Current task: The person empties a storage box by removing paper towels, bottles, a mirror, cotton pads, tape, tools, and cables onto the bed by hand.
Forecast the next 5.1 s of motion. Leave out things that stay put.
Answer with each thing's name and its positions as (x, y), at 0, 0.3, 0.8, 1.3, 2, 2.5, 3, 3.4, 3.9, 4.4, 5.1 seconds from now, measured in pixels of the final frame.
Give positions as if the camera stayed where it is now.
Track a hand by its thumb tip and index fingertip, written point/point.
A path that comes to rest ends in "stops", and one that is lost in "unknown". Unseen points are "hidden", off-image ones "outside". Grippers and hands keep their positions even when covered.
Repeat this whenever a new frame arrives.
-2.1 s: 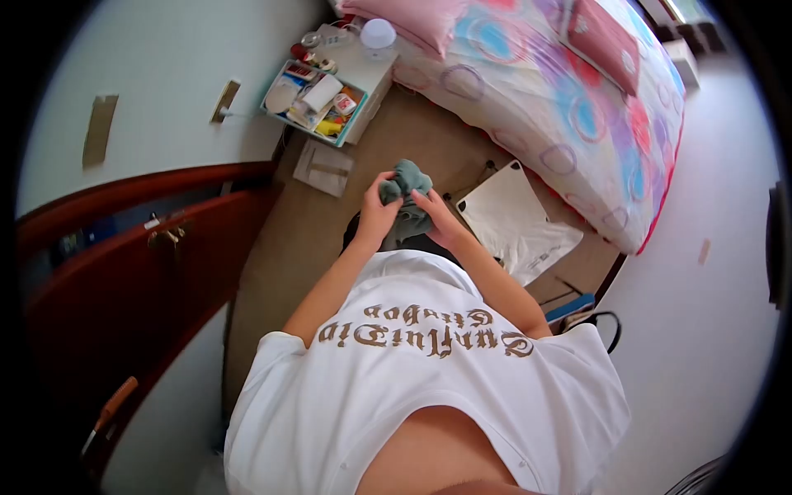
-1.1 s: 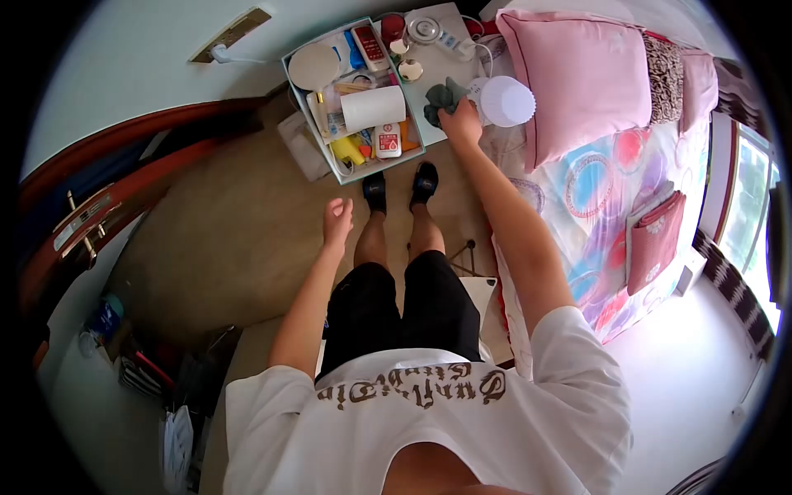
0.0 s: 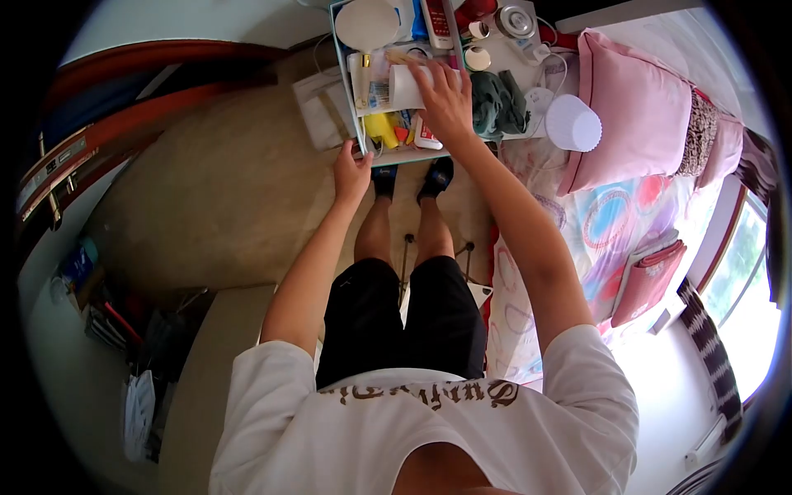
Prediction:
teal storage box: (398, 77) (398, 77) (400, 73) (410, 95) stops
white paper towel roll: (415, 87) (422, 86) (497, 171) (557, 253) (606, 214) stops
white lotion bottle with red cap: (427, 135) (427, 135) (427, 135) (427, 135) (427, 135) (427, 135) (427, 135) (447, 114) (468, 129) (465, 125) (460, 128)
white folding stool: (475, 299) (475, 299) (475, 299) (475, 299) (475, 299) (475, 299) (475, 299) (449, 309) (450, 305) (434, 278) (427, 241)
left hand: (369, 152)/(357, 144) (371, 153)/(358, 142) (372, 156)/(361, 143) (415, 220)/(415, 212) (454, 264)/(453, 255) (471, 220)/(474, 214) (436, 226)/(438, 224) (440, 268)/(441, 256) (456, 283)/(454, 277) (421, 267)/(416, 270) (419, 252)/(414, 250)
right hand: (424, 106)/(412, 64) (423, 111)/(439, 64) (510, 187)/(496, 144) (576, 268)/(563, 235) (594, 212)/(611, 213) (548, 224)/(558, 213) (410, 134)/(436, 102) (430, 124)/(456, 99) (446, 135)/(469, 111) (446, 130)/(466, 104) (441, 135)/(463, 108)

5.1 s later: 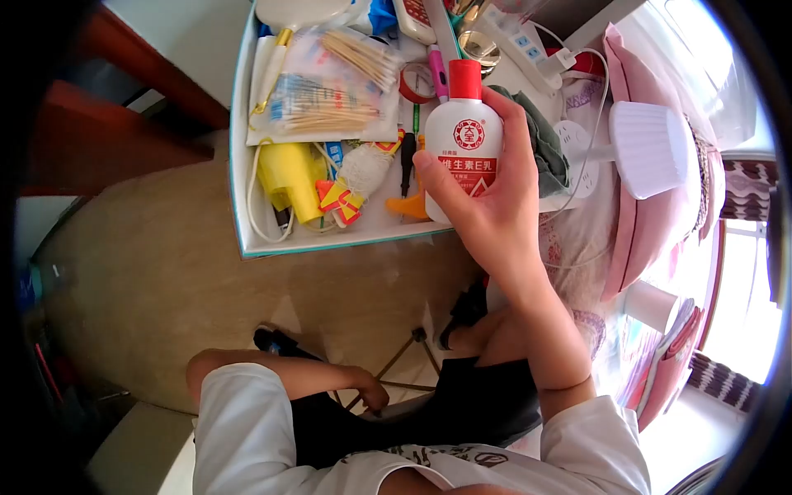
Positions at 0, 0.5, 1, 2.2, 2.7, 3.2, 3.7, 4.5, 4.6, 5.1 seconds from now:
white lotion bottle with red cap: (463, 146) (455, 144) (420, 114) (497, 172) (624, 319) (632, 280) stops
white folding stool: (390, 402) (397, 392) (395, 396) (398, 387) stops
left hand: (377, 418)/(369, 412) (388, 415)/(382, 405) (402, 415)/(383, 409) (472, 387)/(486, 379) (536, 342)/(548, 341) (541, 344)/(553, 346) (518, 275)/(544, 285) (240, 135)/(229, 92) (239, 141)/(229, 94) (254, 126)/(243, 95)
right hand: (418, 159)/(467, 97) (418, 163)/(471, 100) (392, 134)/(428, 56) (516, 203)/(512, 126) (635, 320)/(641, 310) (622, 305)/(643, 305) (617, 326)/(626, 298) (483, 185)/(492, 148) (487, 189)/(497, 151) (256, 79)/(295, 85)

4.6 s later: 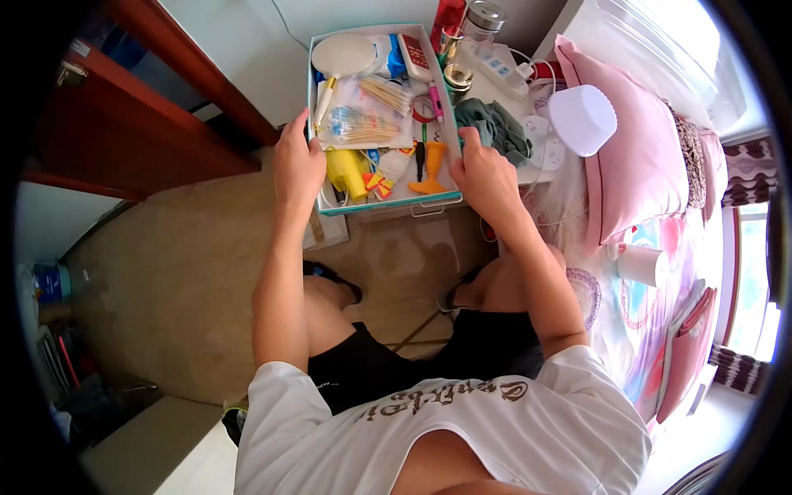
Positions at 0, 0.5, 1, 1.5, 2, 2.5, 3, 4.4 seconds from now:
white hand mirror with gold handle: (344, 54) (342, 56) (397, 74) (606, 258) (613, 324) stops
clear bag of cotton swabs: (366, 113) (366, 113) (366, 113) (366, 113) (366, 113) (366, 113) (358, 118) (641, 308)
left hand: (313, 139)/(307, 111) (324, 130)/(315, 112) (326, 130)/(319, 114) (415, 157)/(421, 138) (424, 162)/(427, 146) (333, 111)/(334, 92) (318, 107)/(317, 83) (398, 131)/(411, 109)
right hand: (462, 160)/(467, 138) (323, 103)/(344, 108) (413, 149)/(430, 137) (598, 322)/(605, 311) (621, 363)/(629, 355) (506, 228)/(506, 210) (366, 141)/(370, 92) (641, 328)/(649, 315)

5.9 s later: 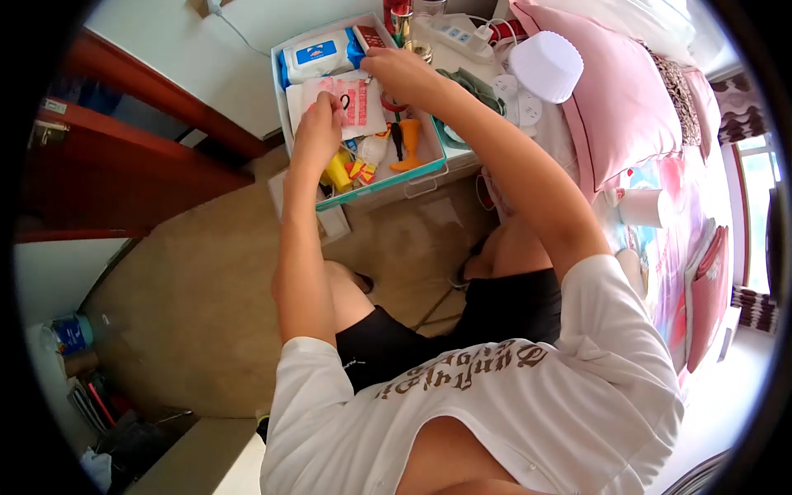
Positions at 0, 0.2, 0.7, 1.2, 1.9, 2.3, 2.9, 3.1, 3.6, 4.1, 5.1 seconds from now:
black hair tie: (343, 101) (339, 103) (362, 94) (512, 158) (638, 250) hidden hidden hidden hidden hidden hidden
flat white packet with pink print: (345, 105) (345, 105) (345, 105) (345, 105) (345, 105) (345, 105) (327, 111) (327, 103) (439, 83) (644, 249) (646, 269)
left hand: (338, 112)/(334, 107) (332, 106)/(329, 104) (352, 98)/(354, 95) (480, 158)/(483, 150) (459, 142)/(468, 133) (314, 102)/(309, 96) (275, 102)/(274, 92) (268, 101)/(269, 91) (345, 87)/(348, 83) (561, 226)/(564, 201) (477, 157)/(486, 158)
right hand: (375, 76)/(367, 70) (371, 81)/(366, 80) (402, 85)/(405, 83) (525, 153)/(523, 154) (644, 243)/(643, 241) (612, 218)/(611, 199) (343, 138)/(317, 101) (343, 112)/(317, 96) (470, 111)/(460, 81) (656, 279)/(651, 253) (598, 239)/(599, 240)

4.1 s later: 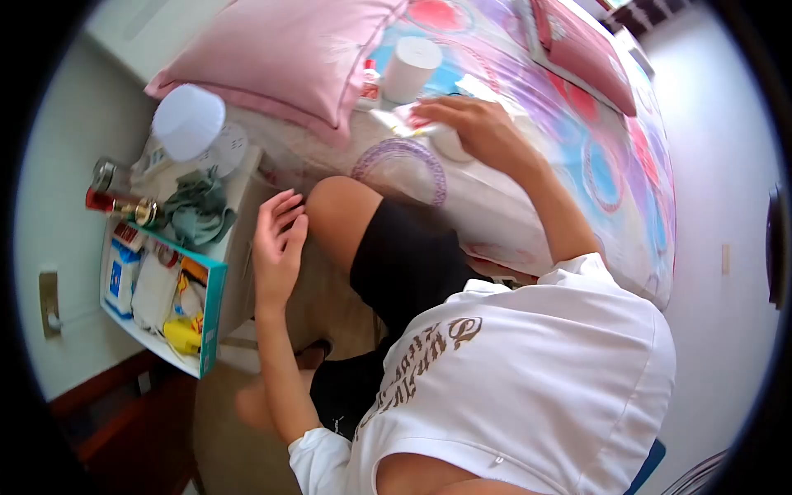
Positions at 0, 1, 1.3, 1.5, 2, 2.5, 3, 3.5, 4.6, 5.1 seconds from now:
flat white packet with pink print: (411, 120) (467, 114) stops
yellow roll of plastic bags: (182, 334) (182, 334) (182, 334) (182, 334) (168, 332) (256, 202) (452, 60) (434, 92) (422, 103) (422, 103)
left hand: (302, 218)/(291, 193) (199, 266)/(203, 259) (123, 345)/(122, 340) (137, 341)/(131, 337) (135, 333)/(129, 332) (141, 303)/(137, 298) (156, 282)/(153, 274) (145, 307)/(142, 302) (137, 331)/(132, 323) (270, 270)/(269, 263)
right hand: (460, 124)/(419, 115) (338, 186)/(337, 189) (171, 301)/(180, 289) (171, 338)/(164, 321) (167, 332)/(151, 325) (250, 192)/(233, 187) (465, 55)/(460, 40) (420, 99)/(437, 80) (189, 323)/(181, 322) (183, 255)/(180, 250)

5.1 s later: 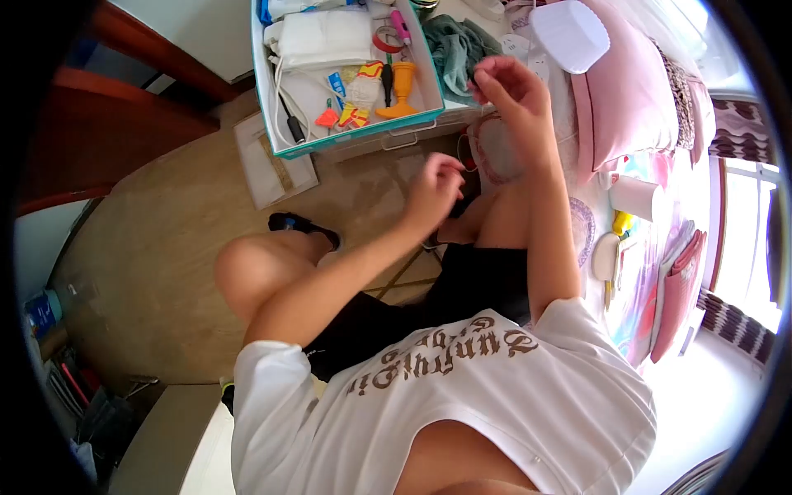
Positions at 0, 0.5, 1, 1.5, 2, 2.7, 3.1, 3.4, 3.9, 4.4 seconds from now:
white drawer with metal handle: (402, 136) (408, 129) (418, 152) (416, 139) (409, 130) (382, 139) stops
left hand: (455, 174)/(459, 169) (402, 127)/(406, 129) (405, 163)/(411, 158) (405, 147)/(411, 145) (402, 125)/(411, 135) (470, 247)/(483, 240) (466, 245)/(476, 236) stops
right hand: (475, 79)/(473, 72) (468, 131)/(468, 127) (460, 129)/(460, 118) (481, 123)/(476, 118) (467, 72)/(459, 63) (332, 45)/(340, 22) (361, 26)/(361, 22) (358, 24)/(348, 16) (321, 71)/(310, 31) (331, 63)/(314, 27)

